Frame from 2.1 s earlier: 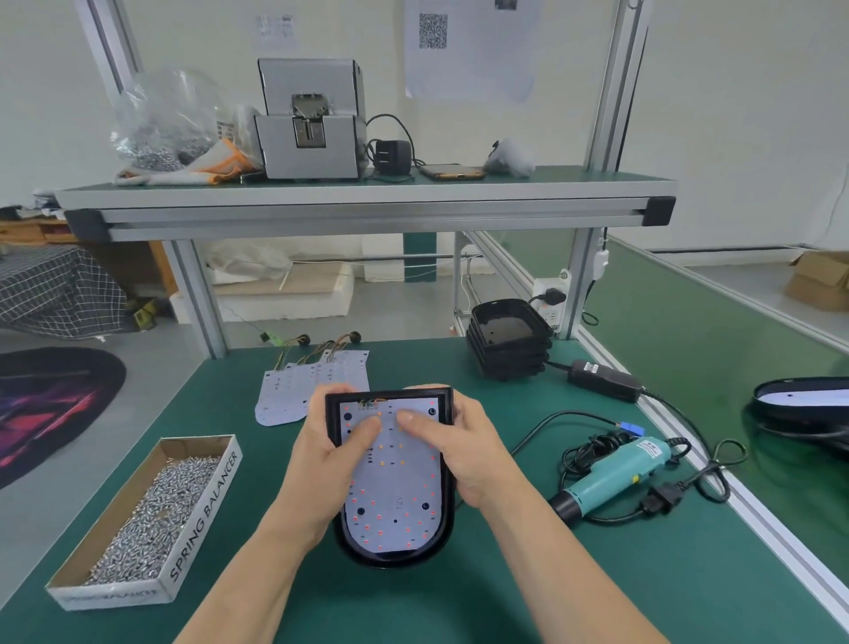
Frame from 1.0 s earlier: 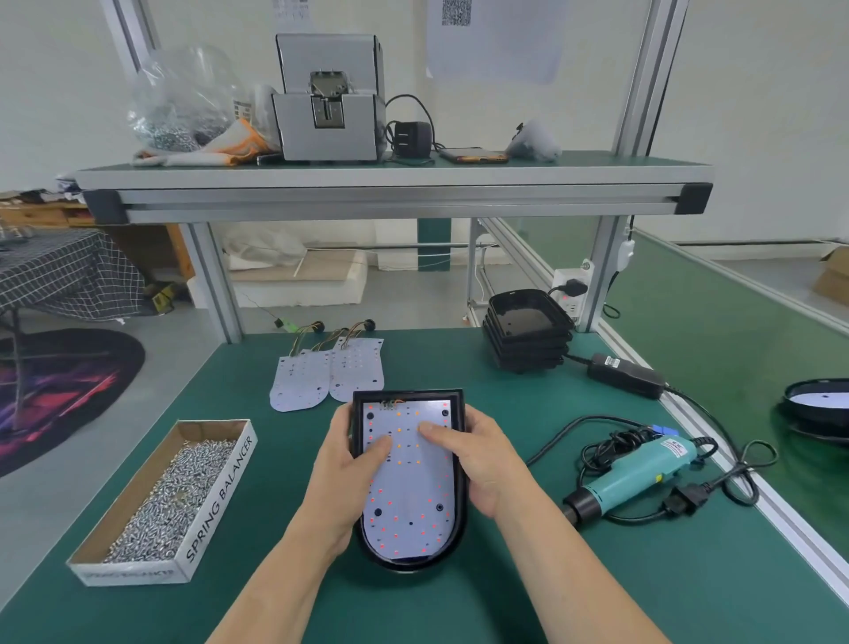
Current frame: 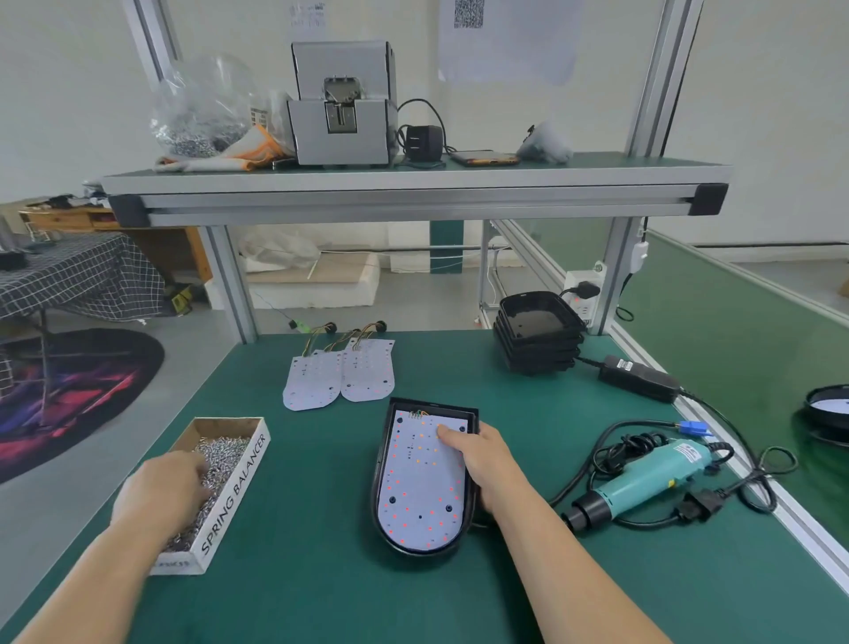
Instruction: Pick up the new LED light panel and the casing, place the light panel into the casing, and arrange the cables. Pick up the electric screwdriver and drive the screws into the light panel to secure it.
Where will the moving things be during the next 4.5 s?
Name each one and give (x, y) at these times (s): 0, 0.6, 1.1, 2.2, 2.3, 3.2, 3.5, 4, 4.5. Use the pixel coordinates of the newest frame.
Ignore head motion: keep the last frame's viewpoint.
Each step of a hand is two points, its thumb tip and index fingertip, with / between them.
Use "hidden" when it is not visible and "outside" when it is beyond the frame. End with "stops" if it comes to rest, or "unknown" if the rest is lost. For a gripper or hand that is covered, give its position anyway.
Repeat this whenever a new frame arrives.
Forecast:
teal electric screwdriver: (639, 482) (639, 482) (639, 482) (639, 482) (639, 482) (639, 482) (639, 483) (611, 429) (525, 354)
left hand: (200, 490)/(201, 489) (204, 481)/(218, 487) (207, 462)/(210, 472) (347, 398)/(356, 394) (383, 405)/(393, 398) (439, 455)/(440, 452) (438, 457)/(439, 451) (434, 451)/(438, 452) (430, 452)/(436, 449)
right hand: (437, 432)/(436, 429) (438, 431)/(436, 430) (438, 430)/(437, 428) (440, 431)/(440, 430) (439, 432)/(439, 429) (504, 414)/(530, 402) (605, 465)/(682, 464) (580, 404)/(582, 395) (497, 336)/(512, 340)

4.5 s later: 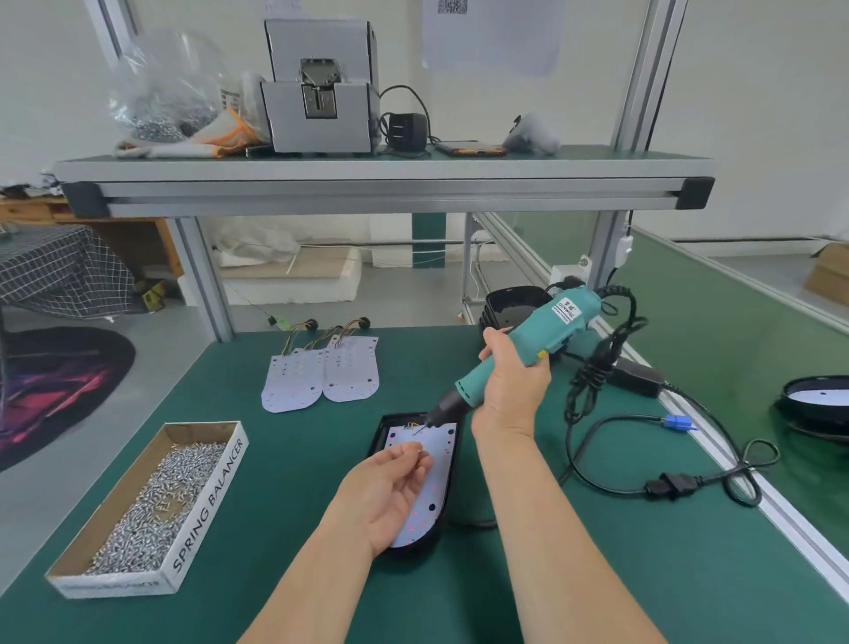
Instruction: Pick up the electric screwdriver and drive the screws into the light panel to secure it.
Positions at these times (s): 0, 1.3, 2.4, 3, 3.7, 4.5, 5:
black casing with white LED panel: (417, 481) (417, 481) (417, 481) (429, 482) stops
teal electric screwdriver: (517, 352) (516, 375) (535, 345) (513, 346) (514, 352) (505, 352) (507, 354)
left hand: (419, 454)/(424, 451) (411, 453)/(409, 449) (367, 405)/(356, 441) (420, 462)/(389, 477) (420, 459)/(389, 478) (427, 443)/(449, 410) (420, 454)/(461, 434)
right hand: (487, 333)/(502, 338) (494, 357)/(505, 362) (503, 329)/(520, 333) (485, 338)/(495, 350) (484, 346)/(495, 355) (478, 350)/(490, 358) (479, 350)/(489, 359)

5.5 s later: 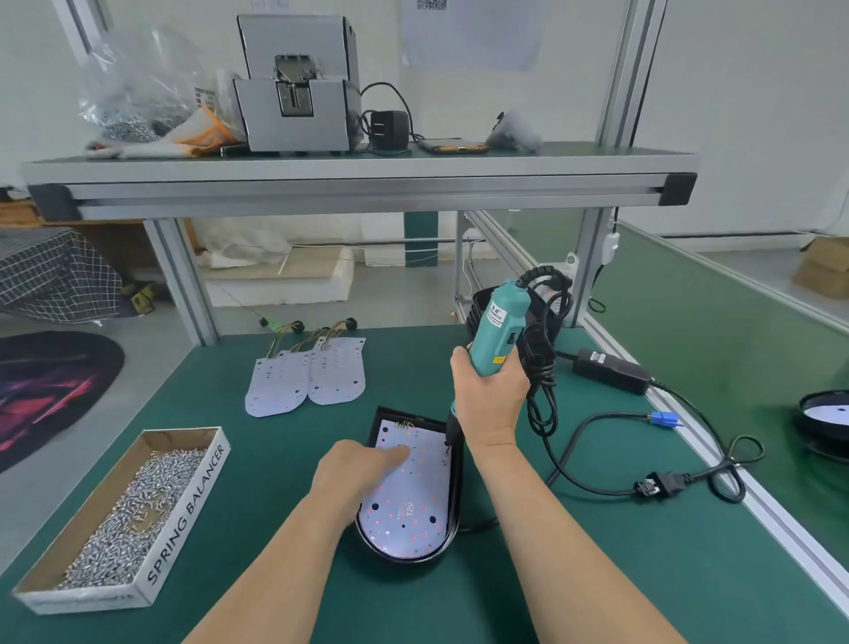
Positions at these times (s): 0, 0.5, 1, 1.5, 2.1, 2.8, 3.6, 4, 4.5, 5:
teal electric screwdriver: (490, 355) (492, 358) (490, 357) (503, 359) (507, 360) (519, 356) (520, 362) (521, 354) (505, 365) (474, 409)
few small silver screws: hidden hidden hidden hidden hidden (391, 432) (401, 434) (365, 461) hidden hidden
left hand: (402, 449)/(375, 468) (401, 452)/(376, 469) (401, 451)/(377, 470) (332, 458)/(341, 447) (372, 423)/(376, 432) (390, 441)/(399, 430) (394, 436)/(398, 433) (366, 415)/(399, 431) (397, 459)/(356, 483) (403, 492)/(383, 503)
right hand: (461, 350)/(474, 359) (464, 356)/(481, 370) (454, 343)/(465, 359) (471, 335)/(481, 353) (479, 325)/(491, 344) (495, 320)/(509, 337) (498, 328)/(511, 345) (497, 319)/(513, 334) (467, 342)/(481, 355) (435, 392)/(451, 412)

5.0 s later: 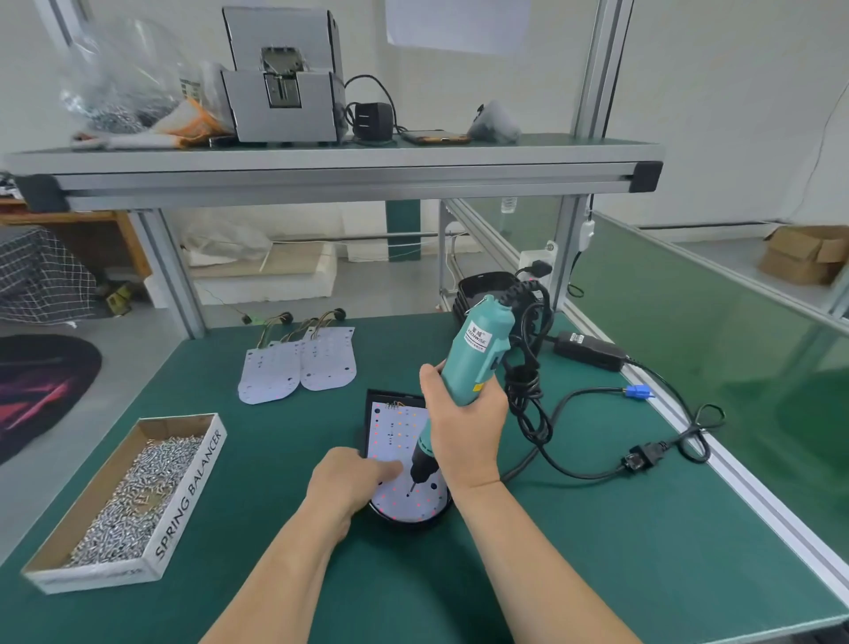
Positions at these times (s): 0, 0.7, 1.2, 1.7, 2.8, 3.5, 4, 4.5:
teal electric screwdriver: (463, 381) (452, 384) (454, 392) (492, 386) (520, 339) (520, 339) (514, 342) (458, 318)
few small silver screws: hidden hidden hidden hidden (392, 423) (395, 427) (367, 441) hidden
left hand: (398, 466)/(379, 478) (397, 467)/(380, 478) (398, 464)/(380, 478) (324, 461)/(338, 441) (389, 427)/(393, 427) (390, 428)/(400, 431) (365, 410)/(381, 409) (394, 438)/(355, 445)
right hand: (427, 366)/(442, 386) (415, 371)/(434, 393) (415, 380)/(432, 402) (460, 353)/(467, 376) (497, 299)/(505, 319) (492, 304)/(500, 325) (494, 306)/(501, 327) (434, 297)/(444, 319)

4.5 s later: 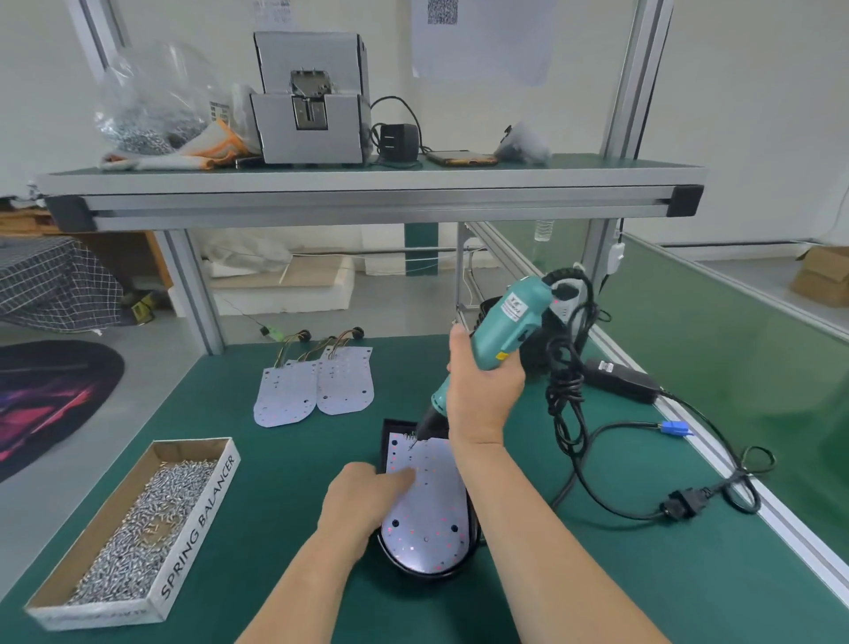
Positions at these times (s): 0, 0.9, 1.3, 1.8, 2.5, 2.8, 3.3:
black casing with white LED panel: (427, 501) (427, 504) (424, 503) (425, 496) (409, 484) (407, 485) (404, 477)
teal electric screwdriver: (486, 351) (434, 347) (437, 353) (532, 338) (636, 470) (620, 471) (620, 471)
left hand: (413, 473)/(373, 480) (408, 473)/(380, 488) (407, 475)/(378, 491) (410, 473)/(383, 487) (385, 463)/(374, 484) (387, 475)/(376, 497) (382, 468)/(374, 486)
right hand: (460, 326)/(470, 349) (404, 336)/(422, 359) (405, 342)/(424, 362) (496, 317)/(503, 341) (608, 454)/(681, 434) (557, 448)/(570, 436) (559, 457)/(567, 439)

